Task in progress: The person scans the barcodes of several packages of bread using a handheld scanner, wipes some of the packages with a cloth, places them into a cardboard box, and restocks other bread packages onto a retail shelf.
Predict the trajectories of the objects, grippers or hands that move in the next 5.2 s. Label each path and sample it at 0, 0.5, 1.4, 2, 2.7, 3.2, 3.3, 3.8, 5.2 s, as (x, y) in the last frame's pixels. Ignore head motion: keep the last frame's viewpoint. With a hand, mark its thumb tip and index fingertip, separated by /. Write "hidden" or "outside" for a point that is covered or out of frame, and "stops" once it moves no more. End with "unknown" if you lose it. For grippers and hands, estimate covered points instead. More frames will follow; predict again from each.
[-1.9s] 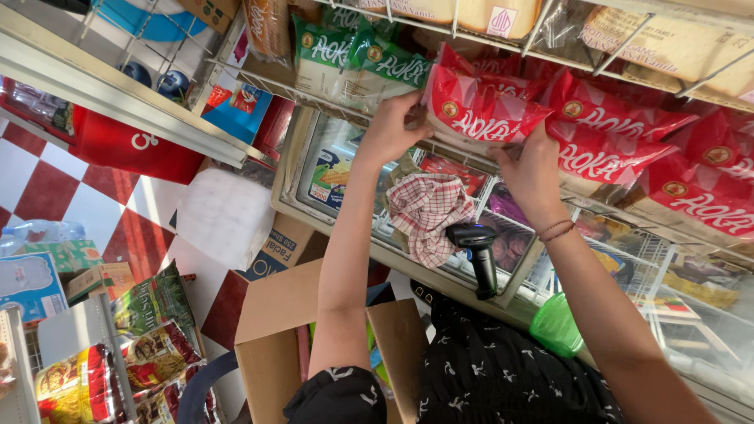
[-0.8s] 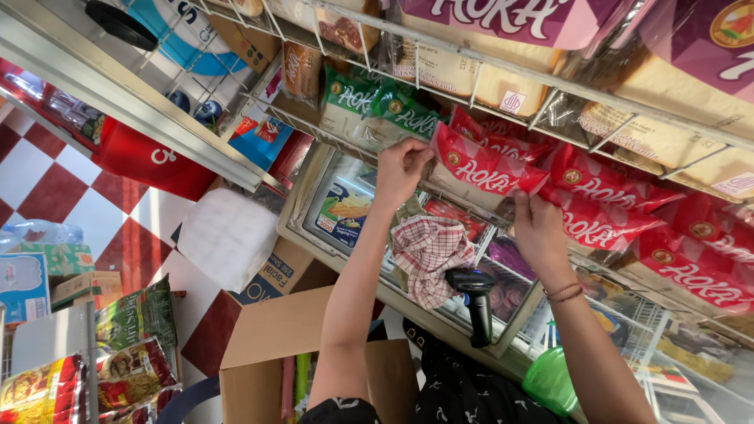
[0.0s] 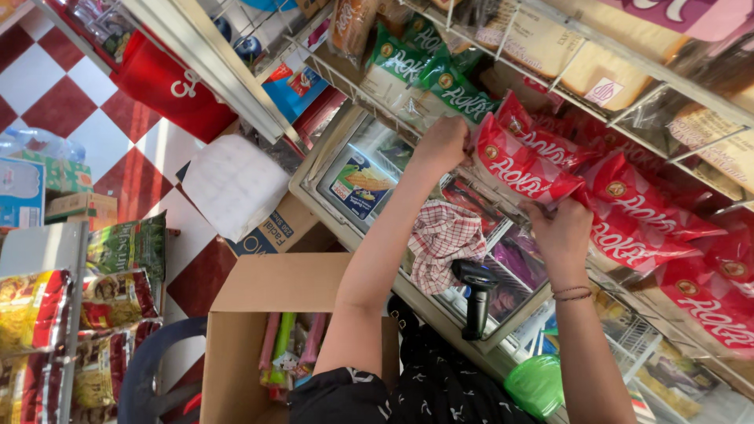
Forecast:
green Aoka bread package: hidden hidden hidden hidden hidden (299, 337) (297, 337) (259, 369) (411, 409)
short pink snack tube: (313, 338) (313, 338) (309, 332) (325, 308) (333, 306) (330, 303) (317, 300) hidden (315, 321)
left hand: (468, 161)/(464, 141) (412, 297)/(406, 275) (283, 360)/(266, 362) (296, 348)/(282, 356) (289, 347)/(295, 352) (293, 352)/(299, 357) (298, 353)/(303, 357) (263, 401)/(266, 394) outside/(372, 419)
right hand: (523, 203)/(543, 206) (511, 236)/(536, 215) (281, 348)/(272, 335) (294, 327)/(292, 321) (301, 328)/(307, 312) (301, 329)/(306, 318) (292, 331)/(298, 323) (274, 376)/(267, 376) outside/(440, 364)

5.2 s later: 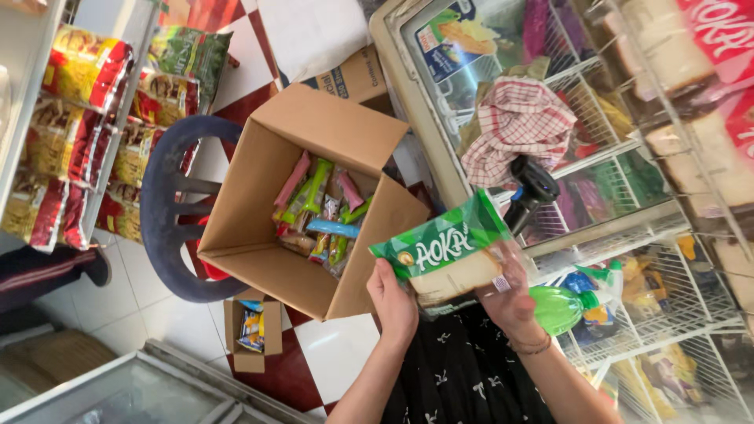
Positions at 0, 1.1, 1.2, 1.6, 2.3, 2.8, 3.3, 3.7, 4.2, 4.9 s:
green Aoka bread package: (448, 256) (514, 216) (515, 215) (522, 229) (525, 241) (529, 254) (533, 273) (567, 258) (622, 275) (586, 270)
olive green cloth: (501, 100) (490, 87) (483, 83) (567, 166) (497, 246) (456, 335) (558, 330) (662, 362) (543, 290) outside
left hand: (380, 261)/(404, 255) (486, 123)/(466, 111) (477, 116)/(452, 102) (501, 232)/(516, 197) (499, 281)/(506, 240) (450, 325)/(449, 304) (509, 282)/(507, 252) (543, 305)/(543, 264) (491, 272)/(491, 243) (521, 351)/(562, 353)
right hand: (532, 294)/(491, 232) (559, 215)/(548, 202) (560, 213)/(550, 199) (558, 222)/(543, 208) (532, 252)/(503, 229) (635, 256)/(588, 211) (592, 313)/(532, 250) (637, 292)/(584, 239) outside/(718, 253) (646, 288)/(595, 252)

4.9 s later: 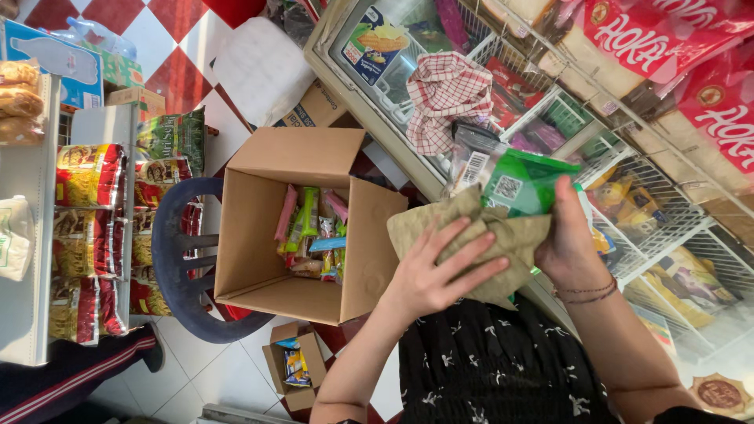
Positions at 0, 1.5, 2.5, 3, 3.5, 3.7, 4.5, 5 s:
green Aoka bread package: (512, 183) (493, 212) (491, 177) (479, 187) (466, 185) (463, 187) (441, 186) (421, 185)
olive green cloth: (471, 245) (405, 230) (393, 61) (383, 81) stops
red and white checkered cloth: (448, 97) (448, 97) (448, 97) (455, 104) (414, 67) (373, 93) (431, 193) (446, 237)
left hand: (472, 267)/(493, 251) (428, 252)/(411, 221) (414, 66)/(387, 47) (457, 123)/(463, 79) (400, 78)/(386, 53) (352, 100)/(335, 87) (438, 223)/(423, 191) (446, 282)/(443, 267)
right hand: (559, 177)/(517, 165) (529, 191)/(497, 163) (536, 144)/(506, 143) (513, 155)/(490, 154) (493, 162)/(474, 165) (489, 160)/(468, 164) (457, 171)/(422, 165) (468, 181)/(439, 163)

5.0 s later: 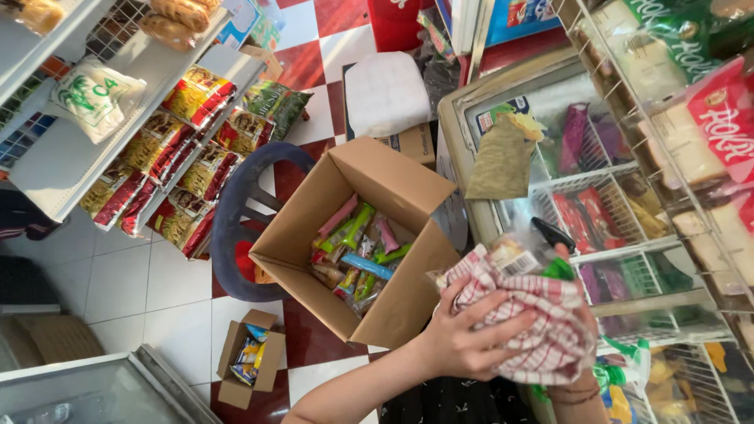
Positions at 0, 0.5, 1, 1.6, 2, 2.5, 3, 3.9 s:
green Aoka bread package: (528, 259) (532, 289) (529, 290) (549, 283) (560, 278) (572, 274) (608, 224) (489, 241)
red and white checkered cloth: (524, 318) (438, 296) (475, 332) (498, 309) (487, 293) (505, 217) (527, 183) (527, 183)
black handheld barcode scanner: (551, 234) (551, 234) (551, 234) (551, 234) (551, 234) (551, 234) (551, 234) (546, 254)
left hand: (507, 358)/(516, 343) (440, 296)/(450, 277) (472, 358)/(462, 328) (500, 344)/(492, 305) (486, 318)/(483, 288) (496, 224)/(499, 199) (566, 223)/(559, 191) (466, 226)/(474, 214)
right hand: (581, 282)/(555, 250) (606, 292)/(574, 260) (557, 310)/(516, 276) (531, 296)/(478, 283) (553, 284)/(499, 267) (643, 290)/(615, 270) (623, 255)/(628, 224) (535, 271)/(553, 262)

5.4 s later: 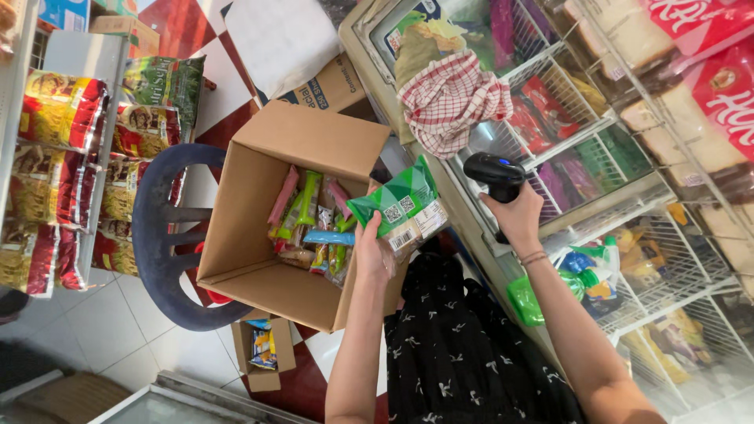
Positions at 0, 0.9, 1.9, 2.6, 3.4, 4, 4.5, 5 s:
green Aoka bread package: (401, 212) (422, 218) (511, 253) (536, 270) outside outside outside outside
black handheld barcode scanner: (498, 180) (489, 195) (500, 183) stops
left hand: (379, 214)/(378, 194) (401, 216)/(399, 196) (489, 307)/(472, 248) (480, 217)/(473, 228) outside outside outside outside
right hand: (483, 196)/(504, 183) (483, 217)/(510, 197) (523, 271)/(530, 222) (631, 278)/(557, 228) outside outside outside outside

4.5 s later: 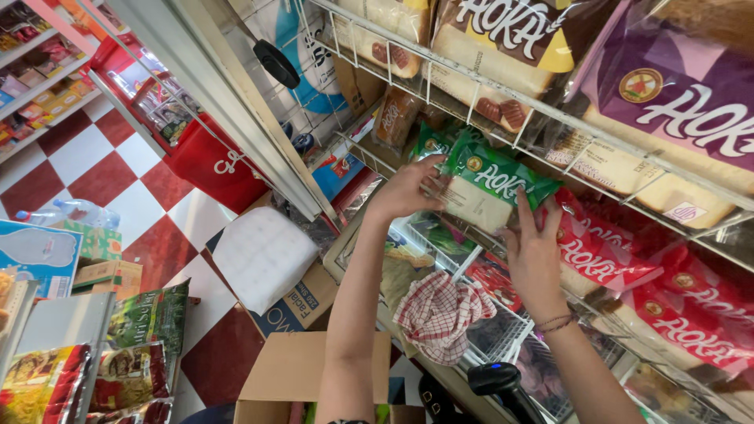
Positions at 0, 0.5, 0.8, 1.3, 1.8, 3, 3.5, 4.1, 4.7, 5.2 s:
short pink snack tube: (340, 396) (340, 396) (340, 396) (340, 396) (340, 396) (340, 396) (337, 384) (348, 367) (335, 367) (335, 367)
left hand: (444, 207)/(449, 150) (452, 202)/(457, 165) (456, 196)/(458, 169) (450, 193)/(449, 185) (444, 194)/(447, 187) outside outside outside outside outside
right hand: (504, 230)/(521, 188) (506, 234)/(525, 185) (507, 231)/(529, 183) (513, 229)/(527, 187) (510, 235)/(533, 188) outside/(328, 402) outside outside outside/(288, 414) outside

